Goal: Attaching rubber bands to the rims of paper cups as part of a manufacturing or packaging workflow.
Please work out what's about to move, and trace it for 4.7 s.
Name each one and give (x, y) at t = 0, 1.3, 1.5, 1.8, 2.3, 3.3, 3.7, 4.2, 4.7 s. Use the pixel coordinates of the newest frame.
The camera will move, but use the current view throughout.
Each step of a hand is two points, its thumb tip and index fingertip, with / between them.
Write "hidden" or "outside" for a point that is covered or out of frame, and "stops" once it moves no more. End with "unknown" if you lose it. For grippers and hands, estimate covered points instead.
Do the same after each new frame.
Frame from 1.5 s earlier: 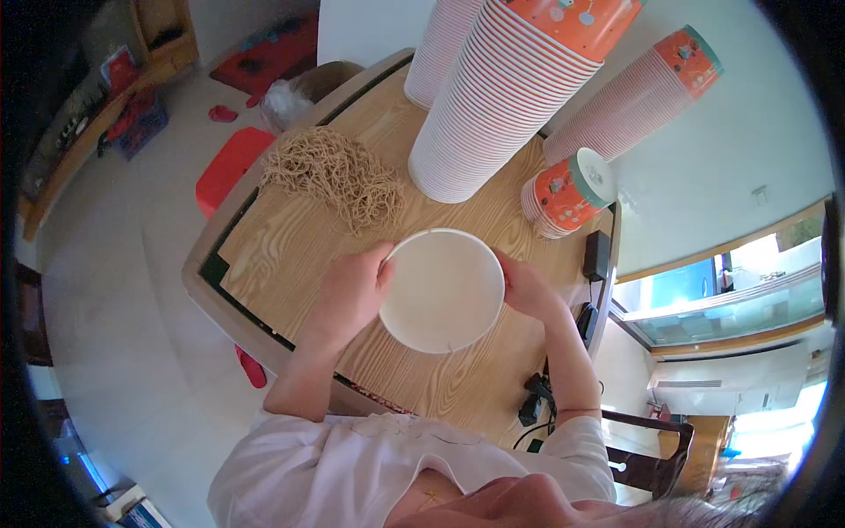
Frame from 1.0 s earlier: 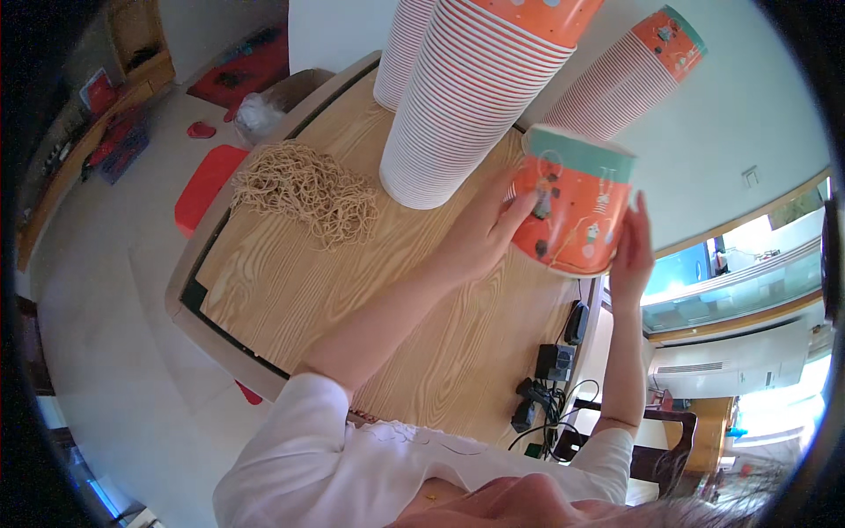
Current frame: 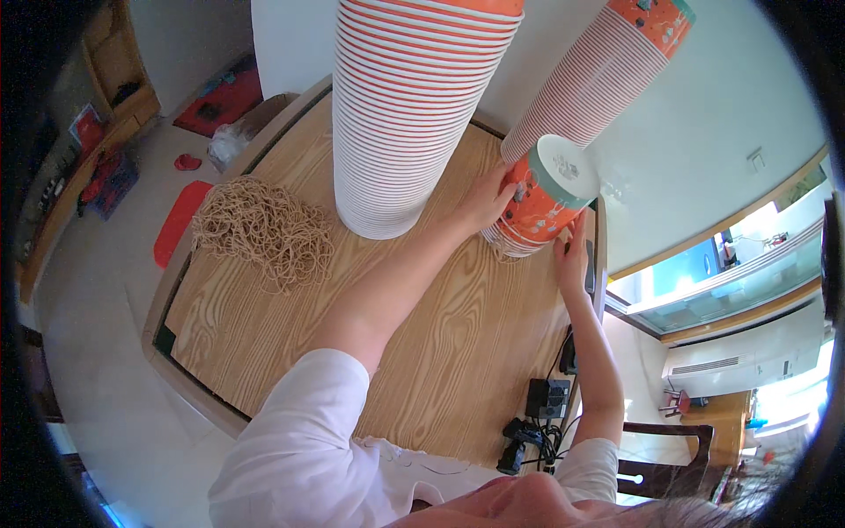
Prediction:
orange Halloween paper cup: (456, 4) outside outside outside (552, 182) (417, 413) (416, 346) (398, 353) (397, 363)
piece of tan twine: hidden hidden hidden hidden hidden hidden hidden (263, 201) (284, 228)
left hand: (513, 184)/(511, 164) outside outside unknown
right hand: (561, 238)/(588, 207) outside outside unknown

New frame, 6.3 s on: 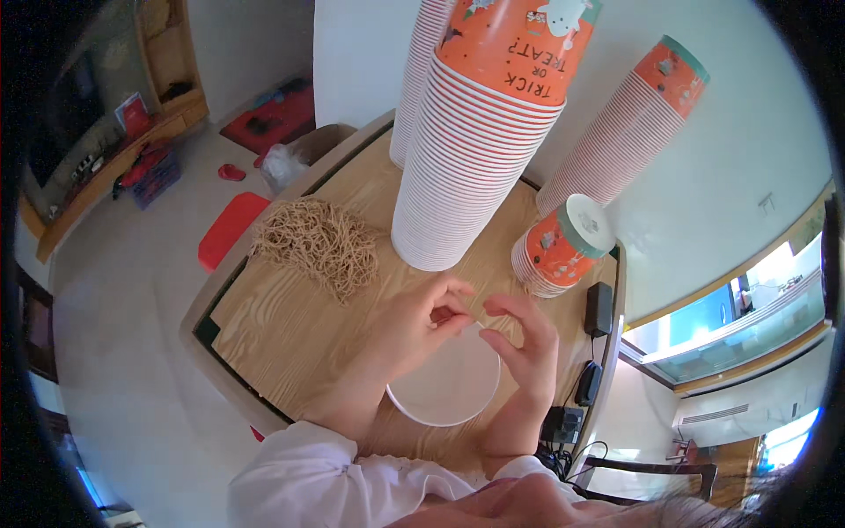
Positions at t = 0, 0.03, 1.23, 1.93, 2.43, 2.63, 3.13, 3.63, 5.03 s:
left hand: (465, 318)/(467, 289) (466, 317)/(467, 288) (466, 310)/(464, 304) (468, 315)/(468, 305) (469, 309)/(472, 300) (466, 309)/(467, 300) (473, 312)/(479, 301) (470, 312)/(472, 303) (472, 316)/(474, 309)
right hand: (482, 331)/(494, 303) (479, 332)/(491, 303) (476, 315)/(485, 295) (474, 317)/(487, 299) (481, 318)/(487, 310) (474, 320)/(489, 298) (486, 311)/(492, 309) (474, 319)/(489, 301) (487, 314)/(492, 308)

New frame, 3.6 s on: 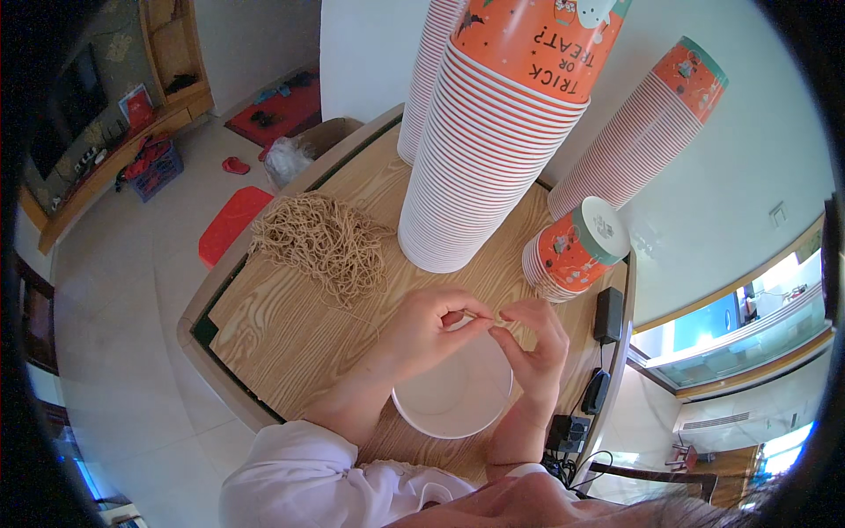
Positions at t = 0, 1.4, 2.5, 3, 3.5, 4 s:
orange Halloween paper cup: (453, 380) (453, 380) (451, 377) (439, 322) stops
piece of tan twine: (495, 321) (496, 322) (474, 307) (478, 304) (481, 298) (484, 297)
left hand: (485, 324)/(488, 315) (488, 329)/(489, 321) (464, 313)/(461, 306) (478, 310)/(471, 307) (478, 302)/(472, 301) (480, 302)/(479, 296)
right hand: (489, 331)/(506, 312) (502, 325)/(508, 319) (488, 324)/(491, 313) (502, 316)/(504, 298) stops

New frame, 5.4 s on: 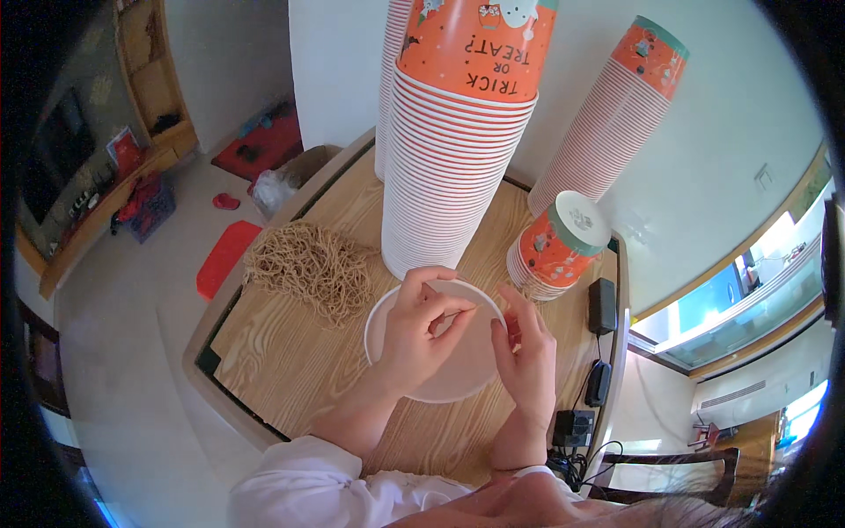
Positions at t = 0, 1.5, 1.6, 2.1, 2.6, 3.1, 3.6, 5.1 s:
orange Halloween paper cup: (437, 341) (409, 306) (408, 306) (412, 315) (425, 320) (424, 366) (435, 385) (459, 402)
piece of tan twine: (474, 310) (479, 307) (480, 307) (476, 307) (483, 314) (461, 316) (447, 329) (461, 335)
left hand: (468, 315)/(466, 306) (475, 309)/(473, 304) (476, 309)/(474, 304) (468, 314)/(466, 305) (471, 319)/(471, 301) (456, 325)/(453, 304) (444, 333)/(428, 321) (464, 328)/(468, 339)
right hand: (496, 324)/(503, 291) (484, 318)/(485, 293) (483, 318)/(484, 294) (486, 322)/(488, 306) (482, 321)/(490, 313) (478, 314)/(481, 310) (469, 316)/(470, 314) (479, 315)/(463, 311)

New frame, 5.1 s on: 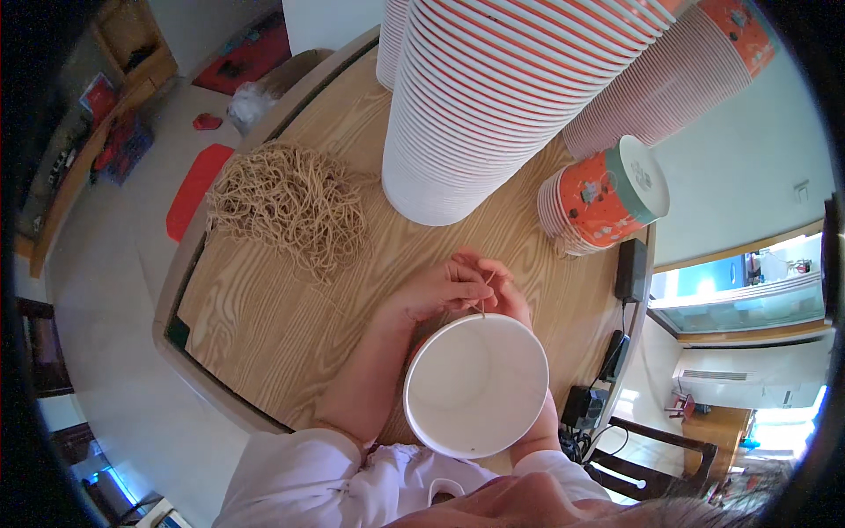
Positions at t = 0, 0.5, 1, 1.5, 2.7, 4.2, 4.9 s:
piece of tan twine: (483, 298) (486, 295) (487, 299) (487, 292) (492, 284) (501, 291) (499, 289)
left hand: (488, 290)/(490, 303) (492, 293)/(492, 301) (494, 293)/(493, 301) (490, 283)/(493, 295) (473, 299)/(473, 294) (490, 286)/(502, 284) (492, 287)/(498, 283)
right hand: (508, 276)/(488, 266) (522, 270)/(499, 272) (497, 273)/(486, 280) (511, 268)/(481, 256) (499, 264)/(495, 264) (509, 293)/(514, 284) (509, 285)/(510, 272)

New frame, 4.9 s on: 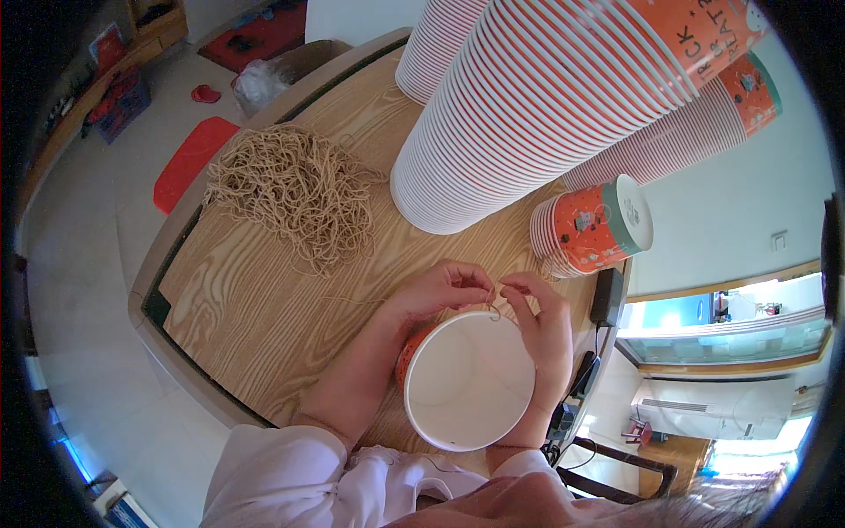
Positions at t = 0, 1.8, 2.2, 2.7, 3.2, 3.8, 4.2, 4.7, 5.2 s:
left hand: (486, 298)/(492, 295) (483, 300)/(487, 294) (479, 298)/(483, 294) (479, 307)/(483, 303) (479, 297)/(485, 286) (478, 286)/(481, 284) (476, 280)/(482, 277) (483, 298)/(488, 297) (480, 297)/(487, 294)
right hand: (504, 297)/(507, 285) (507, 301)/(498, 289) (492, 322)/(492, 315) (494, 324)/(495, 316) (492, 309)/(493, 294) (503, 303)/(505, 294) (506, 305)/(508, 298) (499, 306)/(499, 298) (502, 302)/(503, 290)

